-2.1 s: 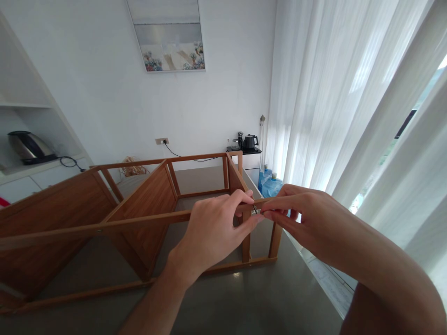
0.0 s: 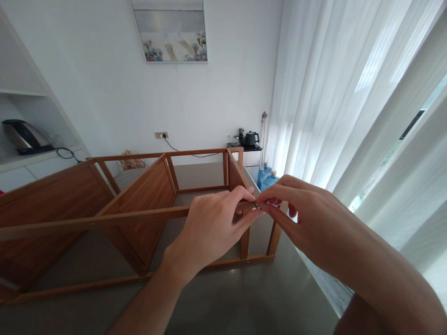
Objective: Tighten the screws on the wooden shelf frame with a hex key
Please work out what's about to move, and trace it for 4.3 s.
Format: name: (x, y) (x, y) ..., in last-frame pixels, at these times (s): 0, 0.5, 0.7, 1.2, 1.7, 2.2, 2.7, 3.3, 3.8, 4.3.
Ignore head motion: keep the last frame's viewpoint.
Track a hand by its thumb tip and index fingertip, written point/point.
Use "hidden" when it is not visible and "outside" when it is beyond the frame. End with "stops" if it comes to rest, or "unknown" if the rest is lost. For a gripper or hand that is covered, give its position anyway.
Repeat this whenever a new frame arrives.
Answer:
small metal hex key: (258, 207) (264, 208) (265, 211) (260, 214) (260, 213) (264, 213) (264, 211) (264, 207) (260, 212) (260, 214)
left hand: (260, 211)/(254, 202) (262, 213)/(251, 204) (263, 214)/(252, 203) (263, 215)/(252, 203) (267, 218)/(253, 203) (267, 217)/(252, 202) (265, 215)/(252, 203) (264, 213)/(252, 203) (261, 214)/(252, 202) (266, 217)/(253, 204)
right hand: (270, 205)/(258, 206) (281, 205)/(271, 207) (280, 210)/(274, 220) (271, 222)/(266, 232) (275, 223)/(273, 236) (284, 211)/(274, 219) (281, 209)/(275, 217) (278, 206)/(275, 209) (272, 224)/(266, 229) (277, 221)/(265, 227)

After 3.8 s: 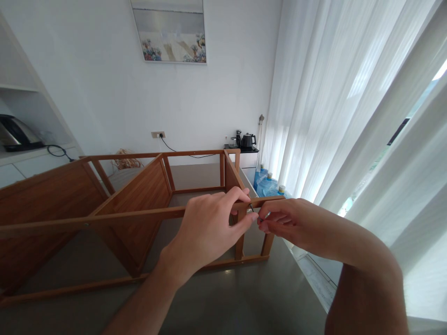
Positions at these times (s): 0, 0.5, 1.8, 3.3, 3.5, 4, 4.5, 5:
right hand: (265, 225)/(259, 230) (270, 222)/(259, 228) (270, 209)/(265, 210) (269, 222)/(261, 232) (275, 216)/(259, 224) (274, 213)/(257, 218) (273, 211)/(262, 221) (269, 209)/(256, 209)

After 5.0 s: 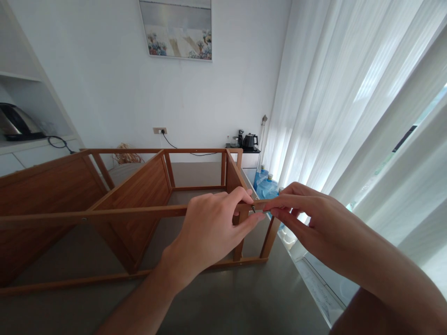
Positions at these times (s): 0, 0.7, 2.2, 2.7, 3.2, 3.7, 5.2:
right hand: (273, 212)/(260, 211) (272, 210)/(261, 210) (263, 225)/(259, 240) (280, 214)/(269, 221) (274, 214)/(267, 222) (272, 209)/(260, 210) (270, 216)/(274, 229)

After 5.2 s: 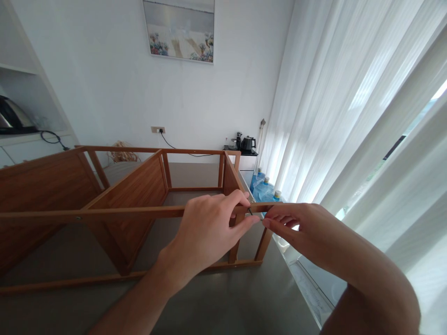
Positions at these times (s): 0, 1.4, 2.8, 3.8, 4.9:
right hand: (267, 220)/(270, 233) (273, 218)/(262, 224) (270, 216)/(260, 218) (269, 224)/(266, 236) (270, 213)/(258, 213)

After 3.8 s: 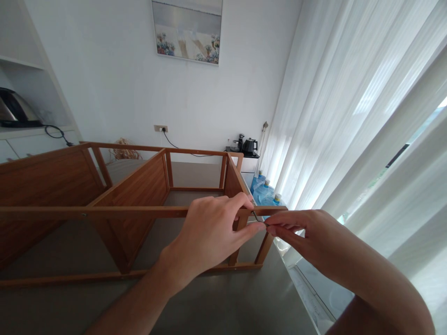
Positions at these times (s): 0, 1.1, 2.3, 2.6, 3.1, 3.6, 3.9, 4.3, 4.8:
small metal hex key: (259, 221) (259, 218) (256, 220) (257, 219) (257, 219) (259, 219) (258, 216) (256, 211) (258, 218)
right hand: (272, 227)/(268, 239) (273, 216)/(260, 216) (267, 229)/(257, 238) (270, 229)/(264, 245) (273, 219)/(268, 233) (271, 219)/(269, 231) (268, 214)/(260, 215) (267, 213)/(261, 220) (269, 214)/(263, 218)

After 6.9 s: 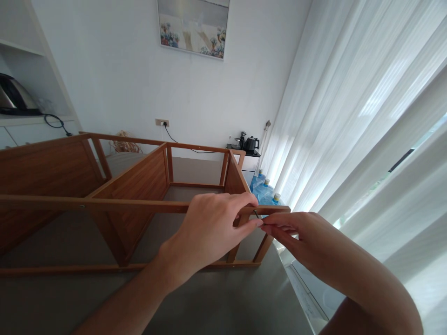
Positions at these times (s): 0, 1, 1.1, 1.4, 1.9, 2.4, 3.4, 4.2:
right hand: (268, 226)/(263, 242) (276, 221)/(266, 231) (276, 220)/(266, 230) (275, 219)/(259, 220) (271, 214)/(263, 213) (267, 212)/(259, 208) (274, 216)/(269, 216) (271, 212)/(266, 214)

